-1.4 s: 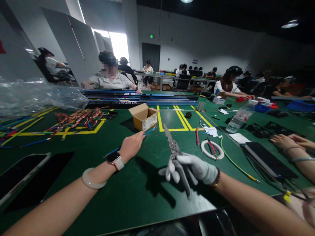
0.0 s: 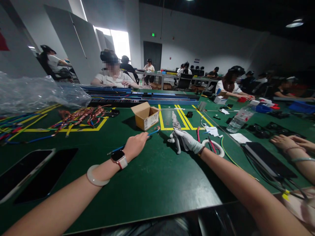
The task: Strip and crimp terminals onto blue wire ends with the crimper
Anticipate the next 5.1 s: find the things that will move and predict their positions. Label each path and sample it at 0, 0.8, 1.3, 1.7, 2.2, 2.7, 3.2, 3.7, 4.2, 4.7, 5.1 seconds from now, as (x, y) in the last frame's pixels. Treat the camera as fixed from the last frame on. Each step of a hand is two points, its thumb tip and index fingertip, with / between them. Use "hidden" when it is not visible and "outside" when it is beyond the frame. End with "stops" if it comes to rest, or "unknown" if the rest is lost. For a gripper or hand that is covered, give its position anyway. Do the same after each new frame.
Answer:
blue wire: (149, 134) (152, 134) (158, 137) (160, 137) (154, 132) (153, 134) (158, 134) (160, 132) (159, 132) (161, 130) (161, 136)
grey wire stripper/crimper pliers: (176, 128) (184, 129) (185, 129) (183, 129) (185, 130) (182, 131) (181, 133) (178, 138) (176, 143) (179, 136) (182, 132)
left hand: (148, 138)/(147, 138) (151, 137)/(151, 136) (159, 138)/(158, 138) (159, 140)/(160, 137) (155, 135)/(155, 134) (157, 134)/(158, 135) (160, 134)/(161, 137) (160, 134)/(162, 132) (160, 136)/(162, 133) (160, 133)/(162, 135) (163, 137)/(160, 143)
right hand: (176, 131)/(172, 137) (177, 135)/(176, 132) (178, 135)/(175, 131) (178, 134)/(176, 131) (187, 134)/(190, 124) (186, 136)/(188, 125) (184, 136)/(185, 133) (178, 143)/(181, 150) (175, 146)/(173, 159) (178, 143)/(179, 144) (191, 135)/(186, 125)

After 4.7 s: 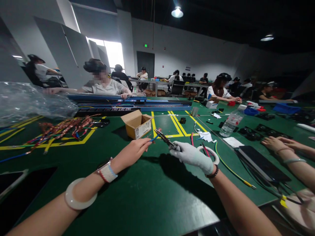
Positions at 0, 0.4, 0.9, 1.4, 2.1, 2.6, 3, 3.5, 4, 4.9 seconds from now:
blue wire: (152, 140) (152, 146) (152, 149) (153, 144) (150, 142) (148, 140) (141, 135) (149, 148) stops
grey wire stripper/crimper pliers: (172, 145) (175, 141) (173, 143) (171, 149) (170, 154) (166, 153) (175, 146) (174, 143) (170, 142) (172, 145)
left hand: (151, 143)/(153, 145) (154, 148)/(151, 155) (155, 150)/(154, 157) (154, 146)/(153, 154) (148, 145)/(149, 141) (145, 143)/(145, 141) (141, 138)/(141, 136) (149, 150)/(149, 149) stops
right hand: (171, 153)/(172, 154) (184, 144)/(178, 132) (181, 145)/(179, 140) (168, 158)/(174, 163) (176, 166)/(166, 165) (178, 166)/(161, 163) (183, 158)/(170, 152) (180, 147)/(172, 139) (177, 148)/(167, 139) (176, 148)/(170, 138)

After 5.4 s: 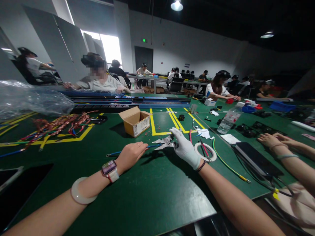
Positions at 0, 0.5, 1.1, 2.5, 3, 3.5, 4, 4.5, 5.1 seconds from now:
left hand: (148, 149)/(148, 148) (148, 150)/(148, 148) (148, 150)/(148, 148) (148, 150)/(149, 149) (148, 150)/(149, 148) (149, 151)/(149, 150) (148, 151)/(148, 152) (148, 151)/(148, 151) (155, 151)/(154, 157)
right hand: (177, 144)/(170, 130) (176, 145)/(170, 129) (174, 146)/(169, 131) (174, 147)/(169, 139) (173, 146)/(169, 139) (174, 146)/(170, 140) (174, 148)/(170, 142) (173, 145)/(170, 141) (176, 141)/(171, 133)

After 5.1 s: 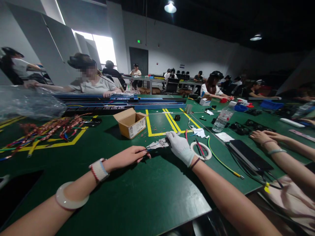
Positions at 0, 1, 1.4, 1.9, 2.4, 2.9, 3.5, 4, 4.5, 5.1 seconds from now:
blue wire: (146, 150) (141, 154) (125, 169) (129, 176) (132, 177) (132, 177) (124, 172) (144, 151) (116, 158) (127, 153)
grey wire stripper/crimper pliers: (164, 143) (163, 142) (163, 141) (161, 140) (160, 142) (160, 143) (165, 139) (151, 119) (159, 121) (170, 125)
left hand: (150, 152)/(150, 158) (149, 151)/(150, 158) (151, 153)/(149, 158) (154, 154)/(154, 153) (155, 155)/(148, 155) (154, 156)/(147, 156) (151, 154)/(145, 158) (144, 153)/(144, 156) (143, 154)/(143, 154) (143, 150)/(143, 151)
right hand: (171, 141)/(167, 134) (174, 142)/(166, 135) (174, 142)/(165, 130) (170, 148)/(164, 129) (168, 146)/(164, 135) (169, 148)/(165, 140) (171, 143)/(167, 138) (157, 122)/(155, 117) unknown

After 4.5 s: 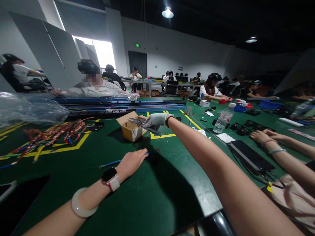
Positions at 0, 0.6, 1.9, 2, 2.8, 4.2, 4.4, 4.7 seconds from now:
blue wire: (121, 161) (131, 156) (145, 162) (150, 162) (148, 162) (150, 138) (147, 139) (146, 139)
grey wire stripper/crimper pliers: (161, 124) (172, 127) (172, 139) (172, 140) (171, 141) (168, 149) (165, 151) (161, 152)
left hand: (147, 156)/(146, 156) (147, 152)/(146, 153) (154, 139)/(151, 143) (156, 139)/(152, 143) (161, 139)/(156, 143) (148, 141)/(151, 137) (146, 142)/(151, 137) (145, 143)/(148, 138)

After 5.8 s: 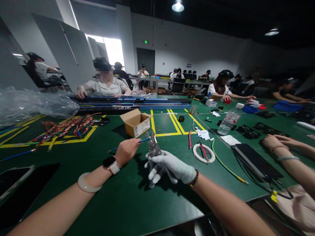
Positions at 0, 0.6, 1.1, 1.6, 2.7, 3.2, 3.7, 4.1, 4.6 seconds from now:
blue wire: (140, 142) (141, 143) (143, 140) (138, 134) (147, 147) stops
grey wire stripper/crimper pliers: (155, 152) (156, 151) (158, 150) (166, 153) (161, 149) (162, 149) (163, 146) (164, 143) (165, 144)
left hand: (139, 144)/(141, 143) (140, 144)/(143, 144) (144, 142)/(146, 141) (142, 135)/(143, 133) (146, 148)/(148, 148) (145, 150)/(148, 150) (146, 149)/(148, 149) (147, 148)/(149, 146) (148, 149)/(149, 146)
right hand: (151, 160)/(148, 158) (157, 158)/(149, 161) (159, 155)/(151, 156) (170, 166)/(162, 165) (167, 151)/(160, 135) (165, 151)/(159, 138) (169, 146)/(165, 138) (171, 146)/(166, 135) (171, 146)/(166, 134)

